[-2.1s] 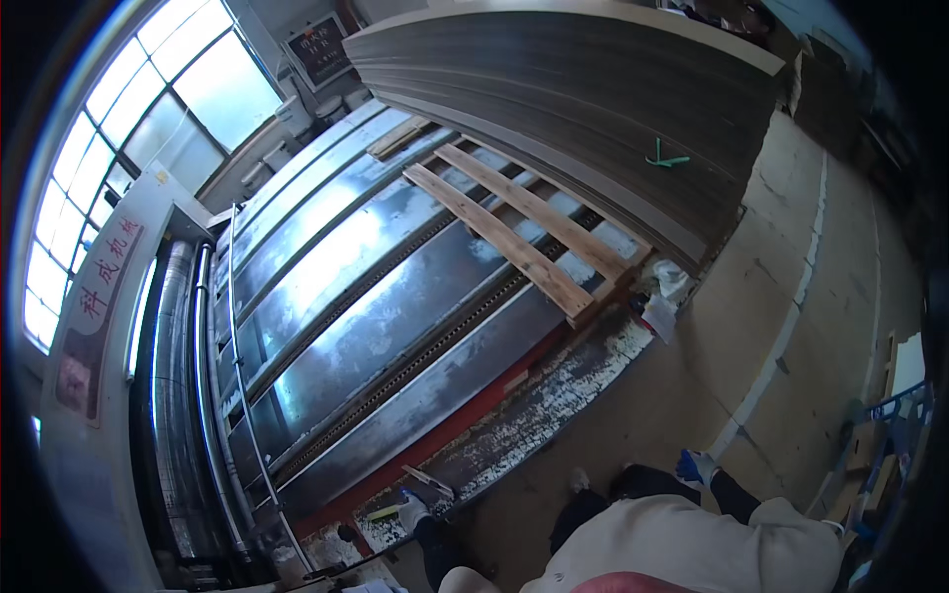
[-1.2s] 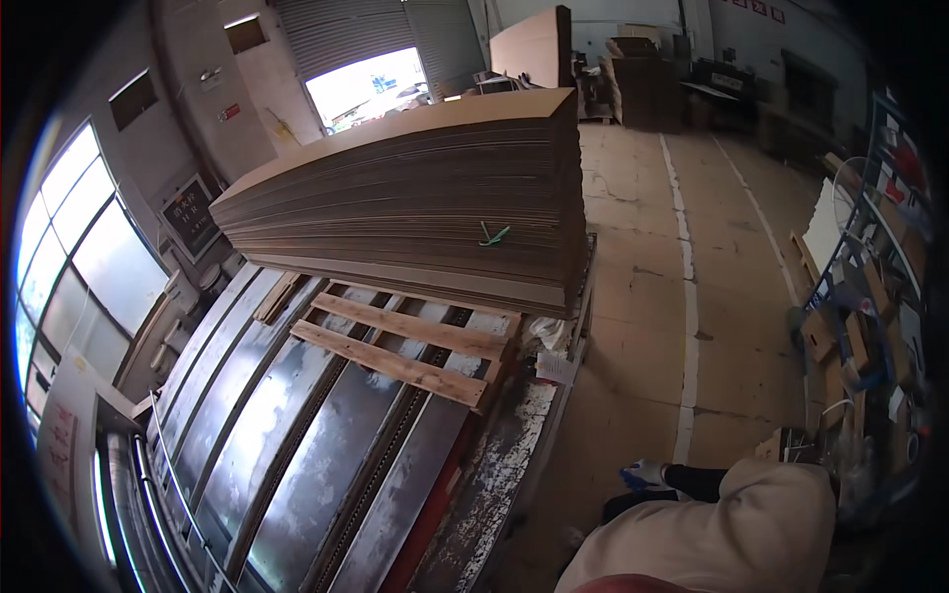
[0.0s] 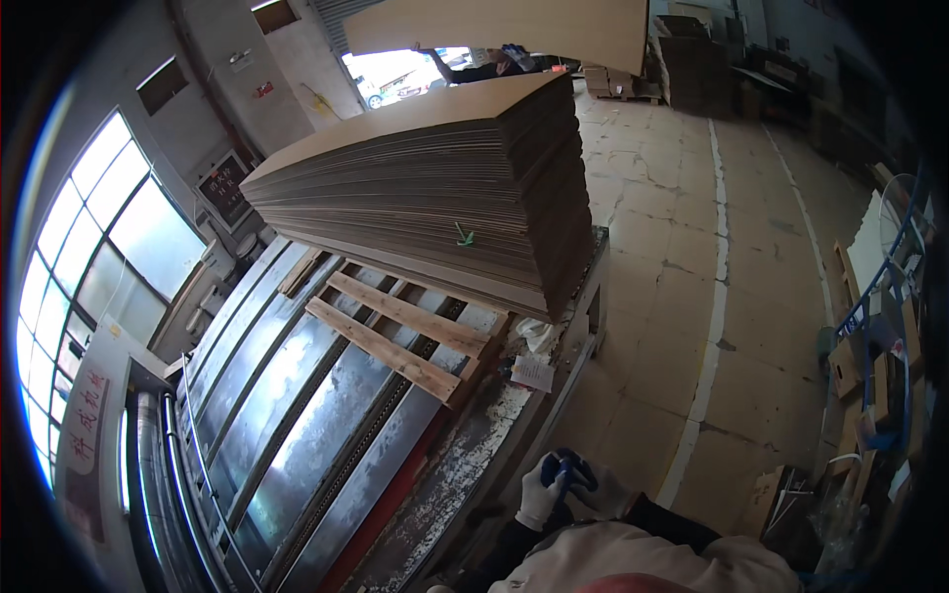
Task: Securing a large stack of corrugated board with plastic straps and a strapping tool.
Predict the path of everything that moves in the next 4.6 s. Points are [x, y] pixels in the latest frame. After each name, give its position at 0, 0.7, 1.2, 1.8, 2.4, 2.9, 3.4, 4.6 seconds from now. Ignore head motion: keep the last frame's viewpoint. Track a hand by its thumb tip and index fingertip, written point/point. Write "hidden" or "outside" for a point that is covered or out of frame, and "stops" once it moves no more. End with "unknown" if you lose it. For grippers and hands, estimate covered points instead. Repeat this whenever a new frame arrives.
utility knife: [568, 470] [547, 380] [536, 324] [494, 270] [480, 249] [479, 271] [623, 408] [700, 259]
green plastic strap: [466, 237] [466, 237] [466, 237] [469, 235] [472, 243] [468, 251] [473, 263] hidden
left hand: [567, 466]/[570, 459] [460, 252]/[450, 255] [462, 236]/[457, 243] [478, 244]/[471, 244] [479, 245]/[475, 243] [474, 249]/[473, 246] [464, 282]/[466, 280] [605, 282]/[601, 282]
right hand: [571, 487]/[570, 460] [539, 380]/[539, 364] [526, 327]/[523, 323] [493, 260]/[483, 272] [477, 252]/[481, 233] [482, 277]/[480, 252] [621, 407]/[624, 395] [705, 253]/[698, 256]

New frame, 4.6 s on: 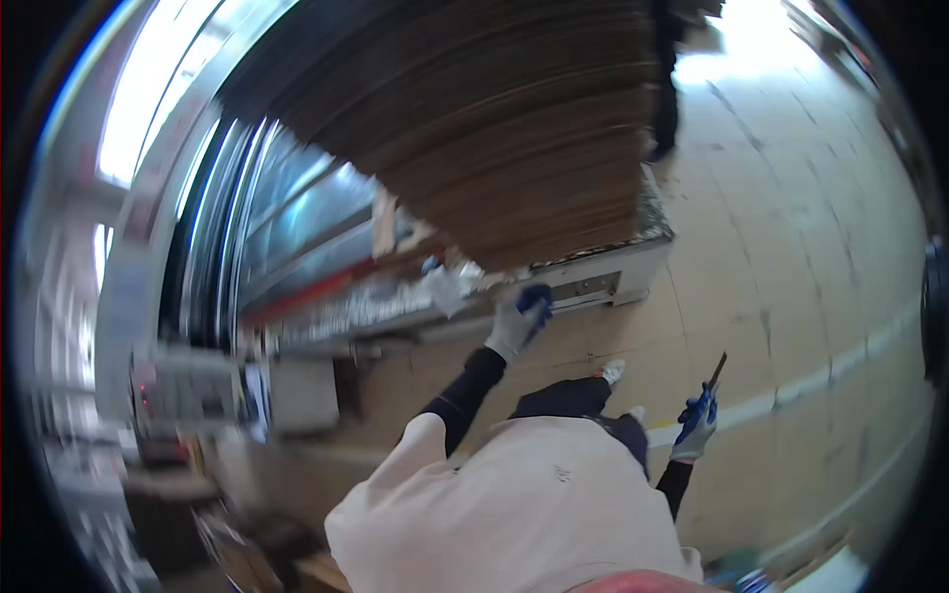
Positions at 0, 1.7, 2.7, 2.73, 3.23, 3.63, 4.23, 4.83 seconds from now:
utility knife: [710, 387] [530, 426] [597, 348] [598, 340] [691, 368] [799, 317] [843, 217] [822, 101]
green plastic strap: hidden [443, 193] [524, 262] [531, 264] [623, 258] [731, 197] [773, 121] [837, 65]
left hand: [541, 296]/[544, 291] [452, 217]/[446, 220] [524, 307]/[521, 294] [530, 310]/[526, 297] [633, 291]/[628, 287] [809, 291]/[805, 287] [820, 152]/[817, 152] [839, 66]/[837, 69]
right hand: [709, 396]/[709, 384] [519, 438]/[532, 427] [590, 363]/[590, 344] [595, 357]/[595, 338] [695, 371]/[686, 359] [799, 329]/[793, 317] [848, 213]/[841, 210] [823, 101]/[818, 101]

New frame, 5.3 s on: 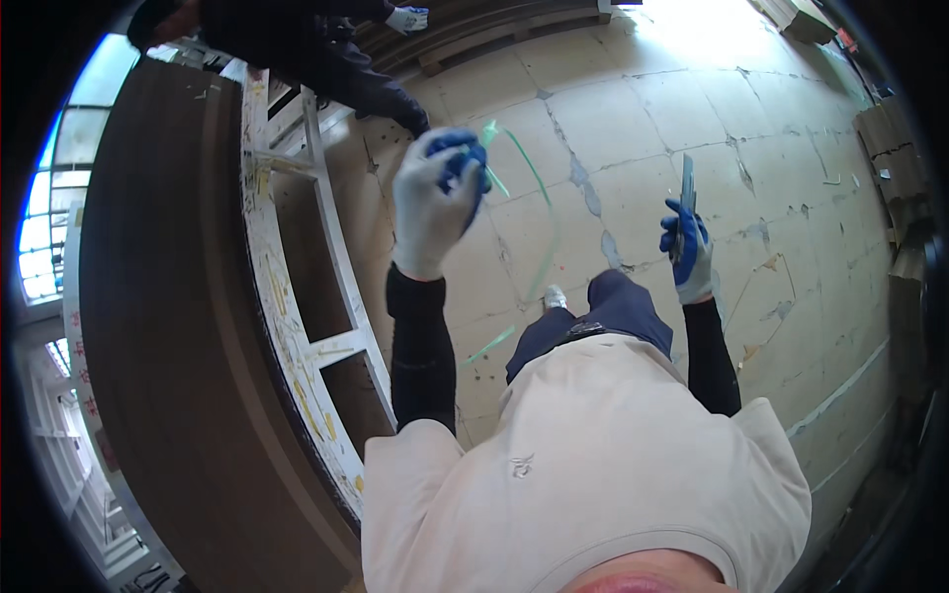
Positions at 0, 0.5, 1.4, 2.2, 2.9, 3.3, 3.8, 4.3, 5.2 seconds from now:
utility knife: [685, 205] outside outside outside [226, 74] [209, 119] [207, 104] [206, 102] [214, 94]
green plastic strap: [531, 170] outside outside [322, 18] [270, 99] [283, 117] [290, 130] [288, 142] [289, 143]
left hand: [480, 169]/[481, 163] outside outside [334, 8]/[351, 4] [280, 90]/[295, 82] [287, 108]/[301, 97] [290, 132]/[303, 121] [296, 130]/[309, 121] [295, 133]/[309, 129]
right hand: [690, 222]/[674, 211] outside outside outside [221, 73]/[222, 80] [203, 119]/[206, 123] [202, 102]/[203, 109] [200, 100]/[201, 107] [210, 94]/[210, 102]

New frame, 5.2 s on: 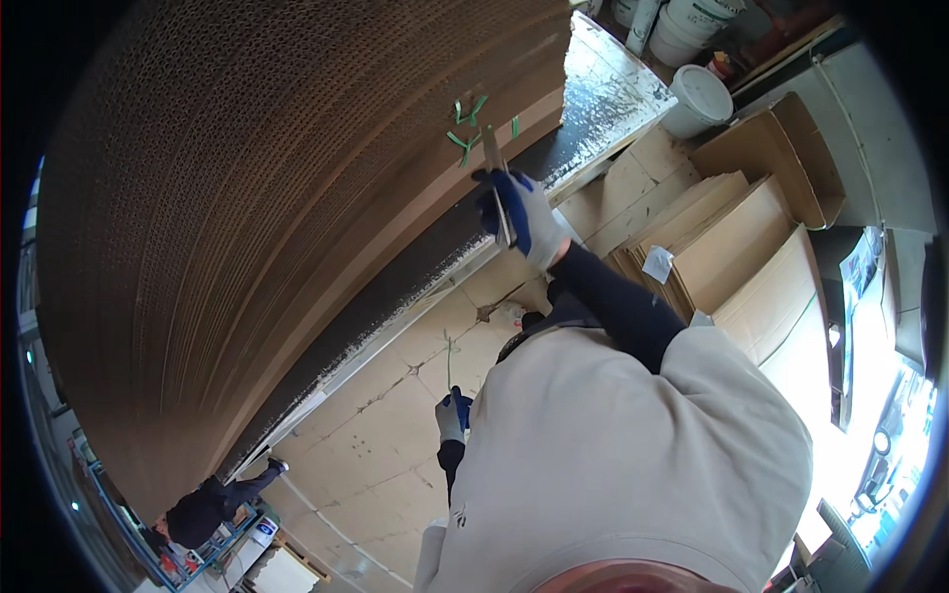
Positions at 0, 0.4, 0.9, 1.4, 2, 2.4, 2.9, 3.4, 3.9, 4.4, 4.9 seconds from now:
utility knife: [498, 190] [480, 178] [540, 193] [521, 188] [522, 192] [458, 253] [436, 312] [443, 318] [485, 240] [455, 221] [452, 216]
green plastic strap: [449, 356] [454, 370] [463, 365] [450, 373] [448, 354] [458, 337] [474, 308] [467, 296] [515, 298] [512, 198] [487, 213]
left hand: [458, 387]/[468, 401] [462, 399]/[472, 412] [466, 396]/[473, 412] [457, 397]/[465, 413] [454, 372]/[467, 388] [485, 299]/[484, 290] [476, 325]/[485, 329] [484, 328]/[492, 332] [490, 278]/[484, 270] [478, 244]/[489, 262] [459, 253]/[456, 262]
right hand: [497, 176]/[477, 185] [477, 178]/[462, 181] [533, 175]/[518, 182] [518, 177]/[507, 182] [521, 191]/[510, 197] [467, 260]/[459, 241] [479, 98]/[451, 129] [477, 128]/[468, 141] [490, 135]/[478, 143] [470, 143]/[463, 160] [492, 140]/[481, 149]

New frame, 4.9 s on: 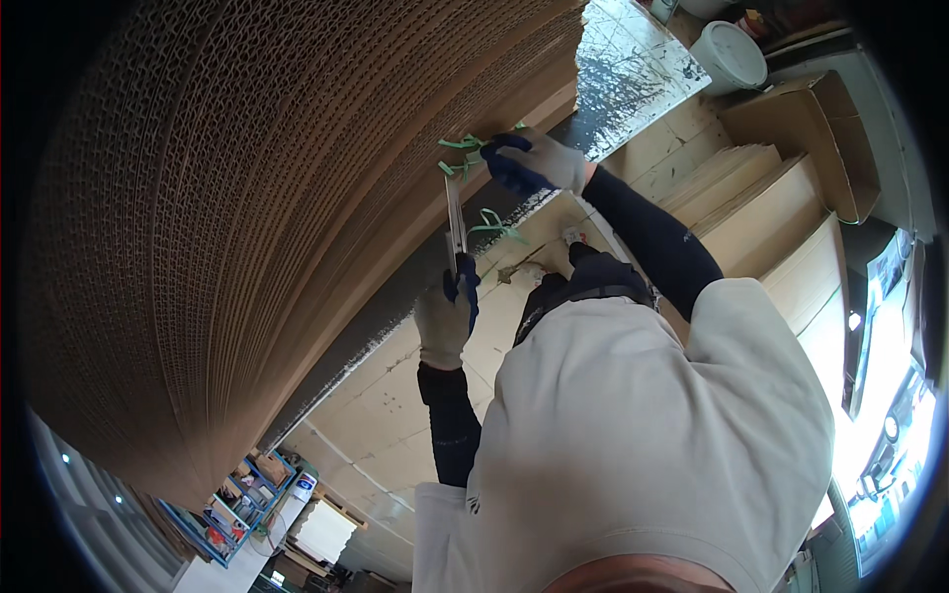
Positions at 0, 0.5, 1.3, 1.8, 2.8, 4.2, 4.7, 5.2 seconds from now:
utility knife: [457, 233] [435, 221] [621, 202] [445, 315] [495, 402] [514, 391] [514, 379] [546, 404]
green plastic strap: [494, 227] [486, 218] [519, 206] [519, 351] [502, 391] [521, 350] [584, 375] [642, 384]
green plastic strap: [464, 144] [459, 142] [455, 132] [474, 145] [447, 111] [464, 134] [598, 330] [597, 385]
left hand: [466, 276]/[464, 280] [448, 246]/[413, 241] [602, 224]/[584, 202] [482, 321]/[490, 321] [520, 406]/[523, 403] [543, 395]/[552, 395] [551, 383]/[568, 374] [549, 400]/[574, 410]
right hand: [494, 152]/[483, 160] [490, 150]/[477, 161] [489, 158]/[473, 144] [505, 174]/[495, 183] [458, 112]/[455, 130] [477, 124]/[476, 151] [659, 389]/[654, 397] [729, 395]/[728, 406]

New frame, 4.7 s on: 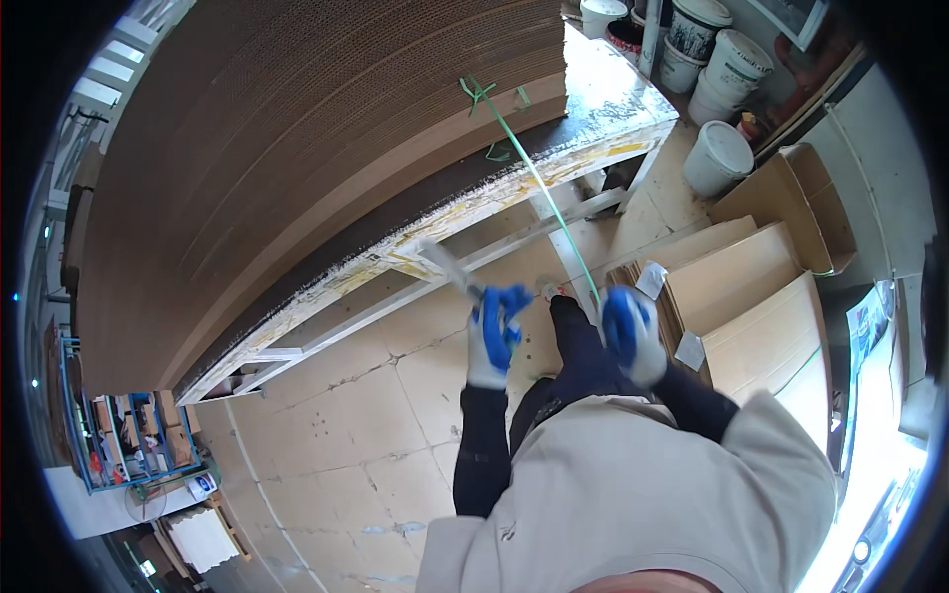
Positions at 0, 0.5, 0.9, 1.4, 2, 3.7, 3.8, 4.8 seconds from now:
utility knife: [454, 273] [481, 289] [333, 502] [393, 480] [371, 368] [381, 402] [382, 399] [389, 404]
green plastic strap: [529, 292] [592, 281] [343, 446] [418, 438] [399, 327] [408, 363] [407, 361] [417, 353]
green plastic strap: [544, 190] [543, 336] [453, 425] [481, 446] [474, 366] [467, 410] [469, 408] [480, 418]
green plastic strap: [476, 93] [476, 93] [476, 93] [474, 103] [476, 111] stops
left hand: [491, 287]/[512, 293] [485, 291]/[511, 305] [336, 501]/[347, 490] [393, 475]/[404, 462] [382, 368]/[399, 359] [395, 400]/[414, 393] [398, 398]/[416, 390] [408, 404]/[429, 395]
right hand: [614, 301]/[609, 320] [703, 424]/[702, 438] [578, 200]/[580, 211] [483, 109]/[484, 121] [482, 117]/[486, 122] [486, 126]/[479, 129] [485, 123]/[478, 127] [477, 116]/[471, 119]

